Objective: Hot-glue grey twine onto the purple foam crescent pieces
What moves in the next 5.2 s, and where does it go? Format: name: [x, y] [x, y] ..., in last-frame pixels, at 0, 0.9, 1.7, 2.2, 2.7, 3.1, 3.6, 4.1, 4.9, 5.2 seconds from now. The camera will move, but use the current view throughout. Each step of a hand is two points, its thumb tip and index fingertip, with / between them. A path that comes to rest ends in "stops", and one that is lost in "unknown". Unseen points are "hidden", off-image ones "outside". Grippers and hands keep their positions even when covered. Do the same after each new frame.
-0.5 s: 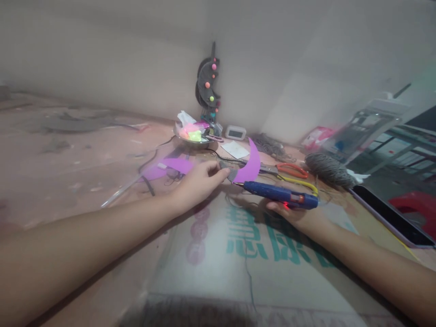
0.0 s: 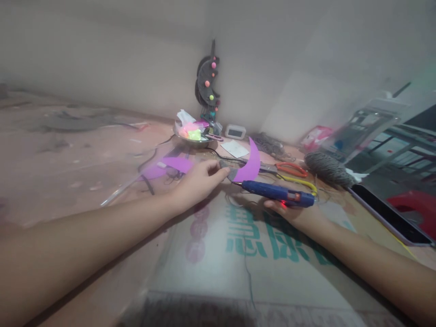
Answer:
blue hot glue gun: [277, 193] [276, 192] [277, 191] [278, 190] [279, 188] [279, 186] [280, 185] [280, 185] [324, 148] [280, 133]
purple foam crescent: [251, 166] [252, 166] [255, 166] [255, 165] [255, 164] [254, 163] [255, 163] [255, 163] [264, 174] [267, 178]
grey twine strand: [231, 173] [231, 172] [232, 173] [232, 173] [231, 173] [232, 173] [232, 173] [232, 174] [236, 176] [238, 180]
left hand: [231, 169]/[219, 180] [230, 169]/[220, 181] [231, 170]/[221, 181] [230, 170]/[220, 181] [230, 169]/[220, 182] [230, 169]/[221, 181] [230, 170]/[219, 182] [229, 171]/[220, 181] [235, 172]/[224, 183] [237, 177]/[226, 188]
right hand: [262, 199]/[271, 201] [262, 200]/[272, 202] [262, 197]/[273, 200] [264, 197]/[274, 199] [267, 193]/[272, 197] [267, 191]/[270, 194] [268, 191]/[268, 191] [267, 190]/[269, 190] [312, 148]/[300, 155] [270, 140]/[273, 142]

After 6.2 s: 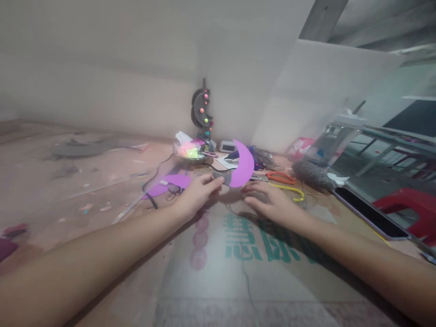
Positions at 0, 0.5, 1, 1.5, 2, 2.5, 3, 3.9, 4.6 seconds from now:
purple foam crescent: [245, 166] [248, 171] [249, 197] [255, 202] [261, 208] [264, 200] [262, 196] [264, 199] [251, 171]
grey twine strand: [226, 178] [226, 181] [236, 190] [239, 192] [244, 196] [234, 195] [234, 195] [234, 196] [231, 190]
left hand: [225, 178]/[216, 190] [224, 184]/[216, 193] [226, 189]/[219, 198] [227, 194]/[221, 201] [231, 198]/[226, 204] [230, 193]/[223, 200] [231, 190]/[223, 200] [234, 192]/[226, 202] [232, 192]/[227, 194]
right hand: [246, 199]/[243, 194] [227, 195]/[223, 200] [254, 183]/[253, 187] [265, 177]/[268, 181] [265, 170]/[267, 174] [250, 184]/[245, 177] [242, 191]/[236, 191] [241, 188]/[244, 192] [247, 182]/[248, 193]

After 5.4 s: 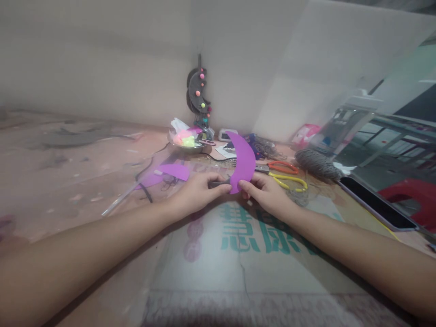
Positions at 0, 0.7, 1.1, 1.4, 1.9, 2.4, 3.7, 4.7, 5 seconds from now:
purple foam crescent: [245, 162] [243, 163] [241, 165] [244, 162] [247, 158] [252, 154] [224, 217] [223, 209] [223, 209]
grey twine strand: [226, 183] [227, 182] [226, 182] [227, 180] [230, 182] [234, 176] [231, 179] [230, 179] [225, 176]
left hand: [231, 187]/[228, 191] [230, 185]/[229, 190] [229, 181]/[226, 191] [228, 178]/[227, 189] [228, 177]/[228, 186] [227, 180]/[231, 173] [224, 173]/[215, 188] [218, 168]/[211, 182] [220, 168]/[214, 181]
right hand: [238, 182]/[243, 192] [238, 183]/[241, 193] [236, 186]/[238, 194] [239, 181]/[243, 192] [241, 177]/[245, 191] [245, 171]/[249, 188] [244, 192]/[240, 188] [270, 167]/[268, 166] [258, 154]/[258, 147]

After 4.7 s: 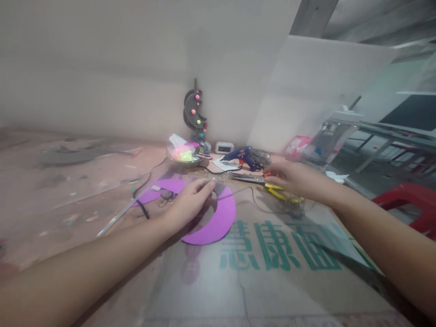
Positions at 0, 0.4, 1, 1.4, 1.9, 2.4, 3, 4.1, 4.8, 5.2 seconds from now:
blue hot glue gun: [243, 155] [243, 155] [255, 143] [271, 182] [262, 208] [270, 203] [264, 208] [263, 208] [265, 205] [266, 202]
purple foam crescent: [221, 224] [221, 225] [221, 224] [221, 226] [219, 228] [221, 231] [220, 232] [219, 234] [219, 231] [218, 229]
right hand: [266, 180]/[264, 178] [253, 166]/[253, 159] [246, 150]/[246, 153] [262, 188]/[261, 193] [254, 222]/[255, 217] [259, 213]/[256, 213] [254, 216]/[261, 218] [251, 217]/[262, 217] [256, 213]/[263, 215] [256, 208]/[264, 213]

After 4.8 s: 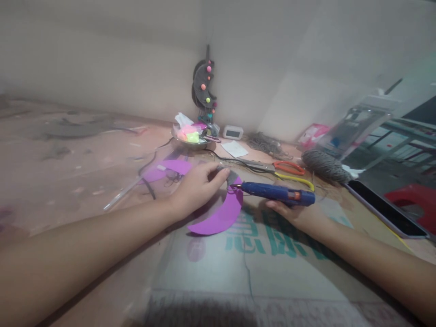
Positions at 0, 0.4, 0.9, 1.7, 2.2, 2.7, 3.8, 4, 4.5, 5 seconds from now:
blue hot glue gun: [277, 193] [278, 190] [280, 187] [281, 184] [307, 161] [264, 134] [254, 141] stops
purple foam crescent: [226, 214] [226, 212] [226, 212] [227, 212] [228, 209] [227, 211] [228, 211] [229, 211] [230, 217] [231, 222]
grey twine strand: [232, 179] [232, 178] [232, 177] [232, 177] [232, 176] [232, 177] [232, 177] [234, 179] [237, 183] [238, 188]
left hand: [228, 171]/[224, 181] [228, 169]/[223, 181] [228, 169]/[222, 181] [228, 169]/[221, 181] [227, 168]/[219, 180] [228, 169]/[219, 182] [228, 168]/[223, 181] [229, 169]/[222, 182] [231, 174]/[224, 189] [234, 180]/[227, 194]
right hand: [264, 200]/[272, 203] [266, 195]/[274, 201] [268, 193]/[274, 196] [267, 189]/[270, 189] [299, 161]/[288, 172] [260, 142]/[261, 140] [246, 187]/[242, 166] [248, 185]/[243, 172] [251, 182]/[251, 187] [250, 181]/[251, 186]

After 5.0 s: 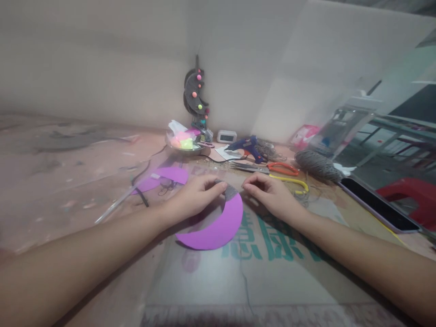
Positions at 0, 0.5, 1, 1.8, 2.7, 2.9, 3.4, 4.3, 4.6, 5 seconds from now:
purple foam crescent: [226, 228] [230, 230] [231, 221] [238, 220] [233, 232] [234, 235] [237, 239] [234, 223] [234, 218] [238, 222]
grey twine strand: [232, 193] [234, 193] [235, 185] [234, 182] [234, 194] [235, 196] [236, 198] [231, 184] stops
left hand: [228, 185]/[221, 199] [229, 186]/[222, 200] [226, 177]/[215, 193] [224, 183]/[228, 175] [230, 186]/[225, 198] [231, 189]/[225, 200] [233, 191]/[227, 201] [226, 179]/[221, 190] [223, 175]/[218, 185] [232, 186]/[230, 186]
right hand: [244, 185]/[246, 189] [245, 184]/[246, 188] [258, 179]/[254, 183] [245, 188]/[254, 202] [245, 192]/[239, 181] [244, 192]/[242, 194] [243, 191]/[239, 194] [260, 177]/[255, 177] [247, 192]/[252, 204] [243, 196]/[251, 211]

